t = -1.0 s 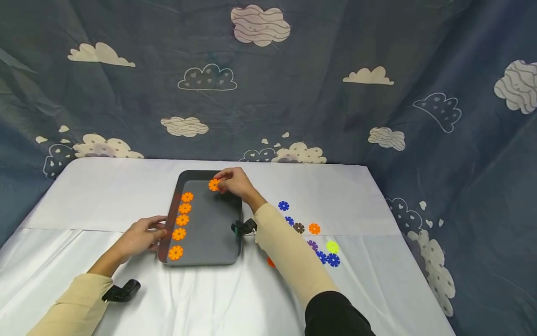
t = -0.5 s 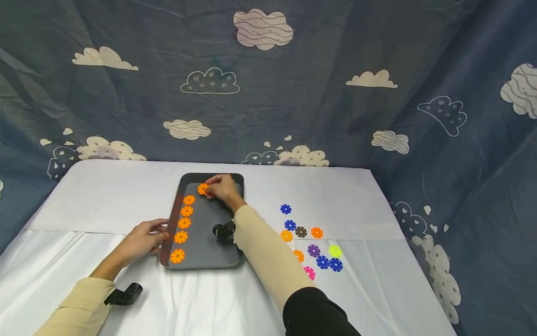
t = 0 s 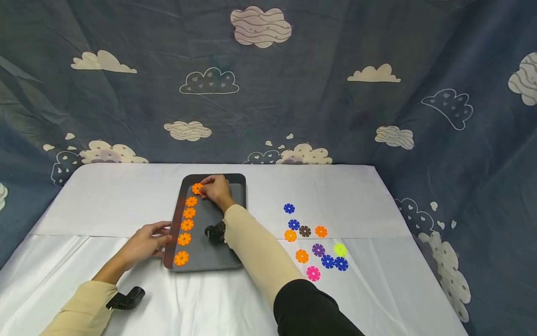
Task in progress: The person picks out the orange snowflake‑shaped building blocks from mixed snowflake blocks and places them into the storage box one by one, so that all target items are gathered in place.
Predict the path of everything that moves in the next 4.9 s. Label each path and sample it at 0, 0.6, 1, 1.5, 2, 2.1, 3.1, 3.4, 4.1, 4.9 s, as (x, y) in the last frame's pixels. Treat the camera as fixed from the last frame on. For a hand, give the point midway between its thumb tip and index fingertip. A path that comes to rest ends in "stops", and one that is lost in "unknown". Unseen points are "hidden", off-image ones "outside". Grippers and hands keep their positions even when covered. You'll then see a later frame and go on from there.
orange snowflake block: (321, 231) (321, 231) (321, 231) (321, 231) (321, 231) (321, 231) (321, 231) (321, 231) (318, 227) (276, 210)
right hand: (208, 187) (206, 187) (209, 186) (233, 188) (283, 200) (289, 202) (327, 229) (328, 230) (324, 222) (282, 207)

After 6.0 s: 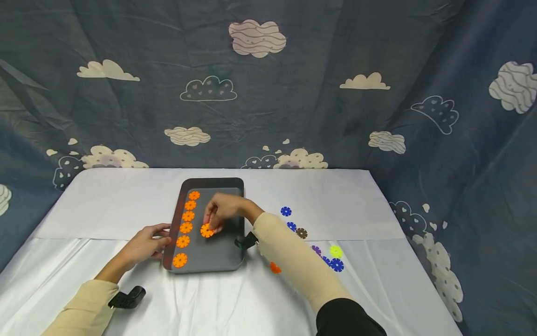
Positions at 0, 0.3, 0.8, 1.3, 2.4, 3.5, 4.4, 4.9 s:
orange snowflake block: (207, 231) (201, 238) (197, 253) (195, 260) stops
orange snowflake block: (288, 237) (288, 237) (288, 237) (288, 237) (288, 237) (287, 238) (287, 236) (280, 228)
right hand: (217, 226) (210, 233) (207, 247) (206, 252) (259, 217) (294, 237) (295, 234) (286, 226)

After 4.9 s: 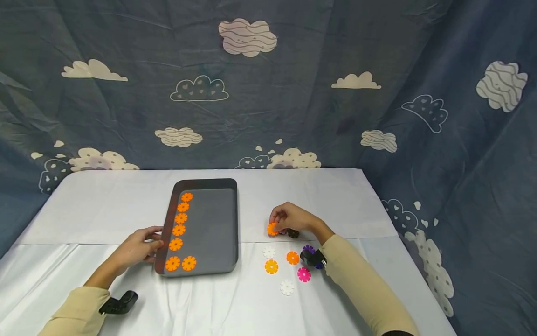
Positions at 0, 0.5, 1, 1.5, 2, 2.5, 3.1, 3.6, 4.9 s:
orange snowflake block: (274, 229) (255, 218) (226, 215) (202, 228) (195, 244) stops
right hand: (280, 227) (263, 217) (235, 213) (212, 225) (205, 238) (203, 241) (210, 232) (245, 225) (297, 255)

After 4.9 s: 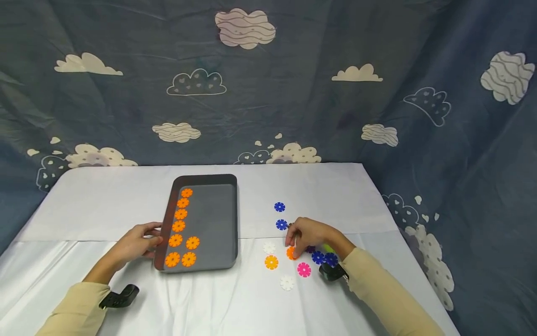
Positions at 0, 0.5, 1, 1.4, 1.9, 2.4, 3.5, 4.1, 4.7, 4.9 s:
orange snowflake block: (292, 253) (293, 251) (285, 249) (274, 239) (251, 221) (216, 211) (195, 227) stops
right hand: (297, 251) (298, 252) (290, 247) (279, 236) (257, 219) (224, 209) (204, 224) (208, 220) (234, 216) (248, 224)

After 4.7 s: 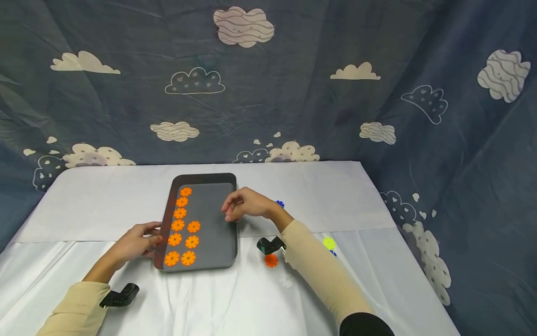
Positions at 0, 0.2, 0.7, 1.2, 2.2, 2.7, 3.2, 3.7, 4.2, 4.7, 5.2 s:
orange snowflake block: (271, 260) (271, 260) (271, 260) (271, 260) (266, 241) (248, 216) (231, 204) (212, 201) (201, 205) (196, 211) (196, 213)
right hand: (233, 215) (247, 222) (275, 245) (278, 260) (271, 239) (252, 213) (237, 201) (219, 197) (208, 202) (204, 207) (204, 208)

